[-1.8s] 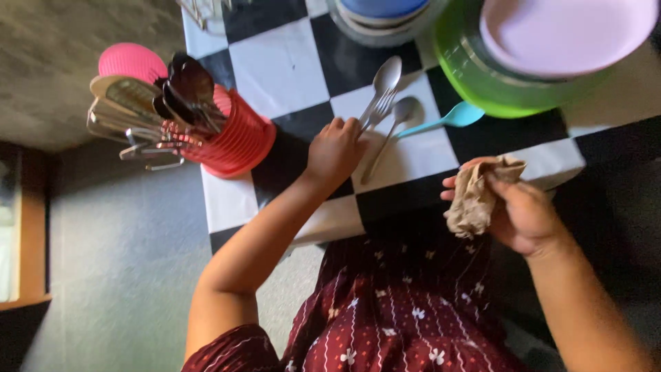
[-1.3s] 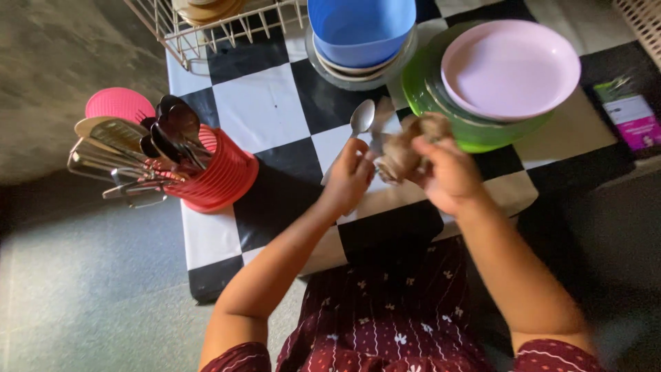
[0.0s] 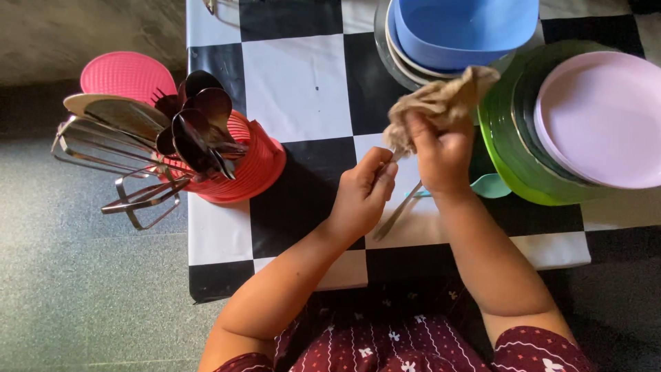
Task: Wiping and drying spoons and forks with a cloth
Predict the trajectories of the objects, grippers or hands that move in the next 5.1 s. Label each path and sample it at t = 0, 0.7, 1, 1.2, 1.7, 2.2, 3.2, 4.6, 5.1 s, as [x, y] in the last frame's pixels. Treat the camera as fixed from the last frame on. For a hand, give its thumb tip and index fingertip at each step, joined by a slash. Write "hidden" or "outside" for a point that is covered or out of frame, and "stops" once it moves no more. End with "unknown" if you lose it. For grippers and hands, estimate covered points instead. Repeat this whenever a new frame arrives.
beige cloth: [436, 105] [437, 112] [436, 113] [462, 106] [400, 127] [409, 134] [418, 135] [373, 166] [435, 245]
metal fork: [397, 155] [397, 156] [393, 159] [401, 156] [405, 133] [410, 109] [426, 90] [332, 130] [319, 368]
left hand: [395, 166]/[394, 166] [398, 168]/[394, 167] [395, 167]/[392, 166] [400, 169]/[396, 174] [386, 160]/[387, 159] [384, 165]/[390, 167] [389, 169]/[387, 168] [333, 130]/[345, 109] [241, 343]/[305, 299]
right hand: [414, 108]/[416, 100] [422, 110]/[428, 100] [409, 117]/[418, 105] [438, 102]/[449, 95] [389, 135]/[387, 118] [398, 134]/[391, 127] [404, 135]/[400, 130] [365, 177]/[361, 167] [436, 250]/[428, 234]

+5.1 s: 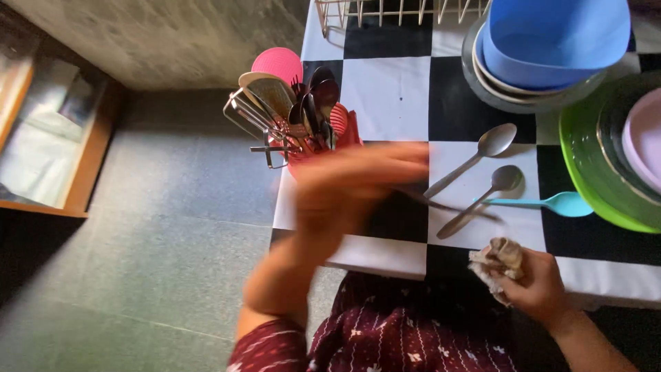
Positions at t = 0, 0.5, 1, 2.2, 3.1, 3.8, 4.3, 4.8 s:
beige cloth: [496, 266] [506, 257] [500, 259] [542, 243] [531, 189] [516, 196] [523, 196] [502, 200]
metal fork: [423, 198] [318, 67] hidden hidden hidden hidden hidden hidden
left hand: [385, 166]/[420, 158] [297, 10]/[306, 1] [321, 44]/[322, 43] [472, 160]/[464, 147] [490, 190]/[492, 167] [482, 177]/[484, 168] [496, 201]/[503, 193] [487, 181]/[507, 179]
right hand: [496, 271]/[489, 254] [496, 257]/[498, 245] [491, 263]/[499, 247] [518, 242]/[535, 229] [605, 186]/[552, 151] [560, 194]/[565, 176] [569, 192]/[568, 175] [513, 228]/[513, 220]

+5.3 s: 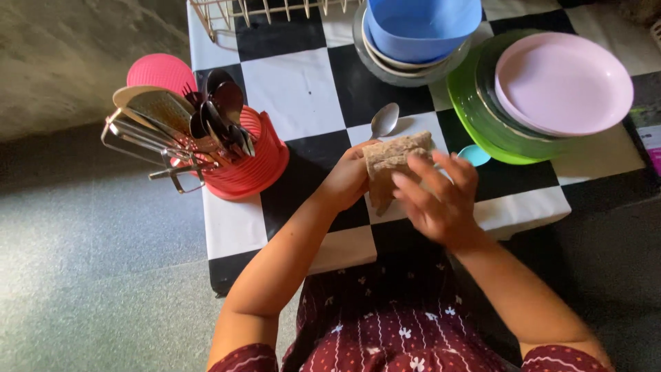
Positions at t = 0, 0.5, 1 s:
beige cloth: [395, 165] [453, 128] [420, 118]
left hand: [385, 154]/[398, 148] [384, 159]/[385, 140] [369, 146]/[361, 147]
right hand: [397, 190]/[397, 174] [454, 136]/[454, 129] [424, 117]/[424, 97]

